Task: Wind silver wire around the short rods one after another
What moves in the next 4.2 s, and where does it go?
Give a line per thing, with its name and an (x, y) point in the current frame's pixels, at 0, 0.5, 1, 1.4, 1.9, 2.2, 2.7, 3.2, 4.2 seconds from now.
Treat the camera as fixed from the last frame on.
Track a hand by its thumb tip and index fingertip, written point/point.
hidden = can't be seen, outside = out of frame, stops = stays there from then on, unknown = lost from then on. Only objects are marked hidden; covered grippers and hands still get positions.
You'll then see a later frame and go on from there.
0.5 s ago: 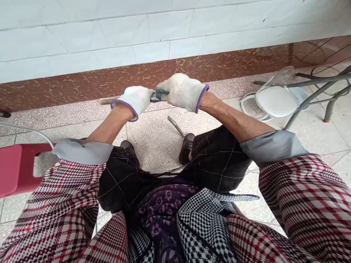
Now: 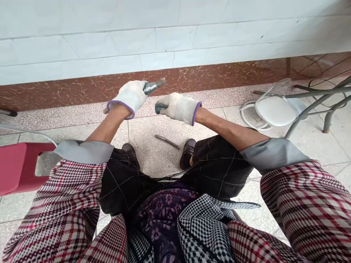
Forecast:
rod wrapped with silver wire: (135, 95) (138, 99) (140, 103) (145, 94) (132, 98) (148, 96) (140, 102) (140, 89) (141, 104)
short flat gray-brown rod: (167, 141) (166, 144) (165, 144) (169, 144) (163, 143) (159, 142) (160, 142) (163, 144) (160, 140)
right hand: (159, 108)/(159, 112) (169, 92)/(168, 96) (166, 103)/(168, 107) (165, 91)/(165, 95) (164, 99)/(165, 103) (172, 87)/(170, 92) (166, 99)/(168, 104) (160, 103)/(159, 107) (167, 100)/(168, 104)

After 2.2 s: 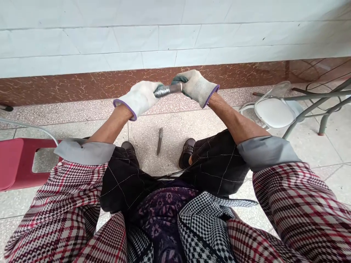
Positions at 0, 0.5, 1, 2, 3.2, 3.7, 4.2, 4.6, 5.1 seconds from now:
rod wrapped with silver wire: (150, 94) (141, 100) (142, 88) (142, 103) (143, 94) (150, 100) (136, 98) (149, 96) (143, 102)
short flat gray-brown rod: (160, 141) (161, 140) (164, 143) (161, 139) (162, 134) (156, 130) (157, 134) (159, 123) (153, 134)
left hand: (160, 96)/(161, 95) (155, 104)/(155, 102) (152, 89)/(154, 86) (155, 105)/(157, 104) (155, 93)/(155, 92) (160, 102)/(163, 100) (151, 98)/(153, 98) (160, 96)/(160, 95) (157, 105)/(156, 104)
right hand: (175, 86)/(172, 91) (169, 97)/(170, 103) (162, 101)/(161, 106) (169, 99)/(170, 103) (162, 104)/(161, 109) (174, 89)/(170, 94) (165, 103)/(166, 107) (170, 93)/(168, 97) (170, 97)/(170, 102)

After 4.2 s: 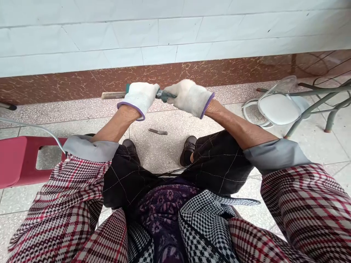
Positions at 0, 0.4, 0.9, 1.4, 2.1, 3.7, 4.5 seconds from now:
rod wrapped with silver wire: (137, 95) (149, 93) (143, 100) (145, 85) hidden (143, 102) (138, 98)
short flat gray-brown rod: (158, 131) (159, 120) (153, 132) (164, 133) (177, 121) (173, 123) (181, 123)
left hand: (151, 95)/(154, 95) (160, 93)/(160, 92) (157, 102)/(156, 101) (157, 90)/(157, 88) unknown
right hand: (166, 99)/(167, 103) (170, 89)/(168, 93) (171, 93)/(170, 98) (166, 97)/(164, 103) (166, 95)/(165, 99) (168, 97)/(166, 101) (169, 99)/(167, 102)

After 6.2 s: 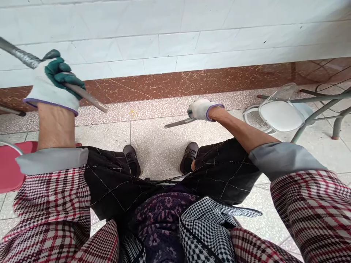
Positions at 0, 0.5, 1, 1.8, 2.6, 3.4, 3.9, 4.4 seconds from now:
rod wrapped with silver wire: hidden hidden hidden (148, 112) (146, 103) (151, 105) (142, 103) (147, 101)
short flat gray-brown rod: (180, 123) (199, 122) stops
right hand: (193, 115)/(194, 117) (214, 106)/(215, 106) (182, 93)/(175, 87) (177, 94)/(173, 98) (172, 110)/(169, 112) (175, 103)/(170, 103) (171, 110)/(168, 111) unknown

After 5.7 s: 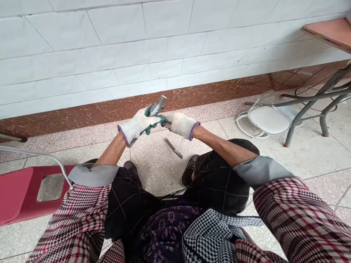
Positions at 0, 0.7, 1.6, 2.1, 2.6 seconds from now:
rod wrapped with silver wire: (150, 117) (140, 123) (151, 137) (156, 137) (140, 124)
left hand: (158, 115)/(161, 109) (158, 122)/(156, 116) (169, 129)/(170, 129) (172, 143)/(167, 143) (153, 121)/(151, 122)
right hand: (164, 124)/(163, 126) (168, 120)/(165, 121) (166, 110)/(163, 107) (165, 123)/(164, 124) (164, 132)/(162, 135)

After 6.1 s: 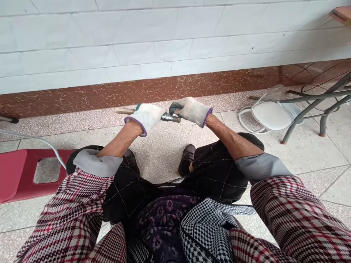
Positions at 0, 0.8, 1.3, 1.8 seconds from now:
rod wrapped with silver wire: (148, 115) (43, 76) (90, 90) (126, 101)
left hand: (158, 116)/(160, 118) (61, 65)/(64, 67) unknown
right hand: (172, 113)/(169, 117) (203, 111)/(197, 112) (225, 110)/(226, 112) unknown

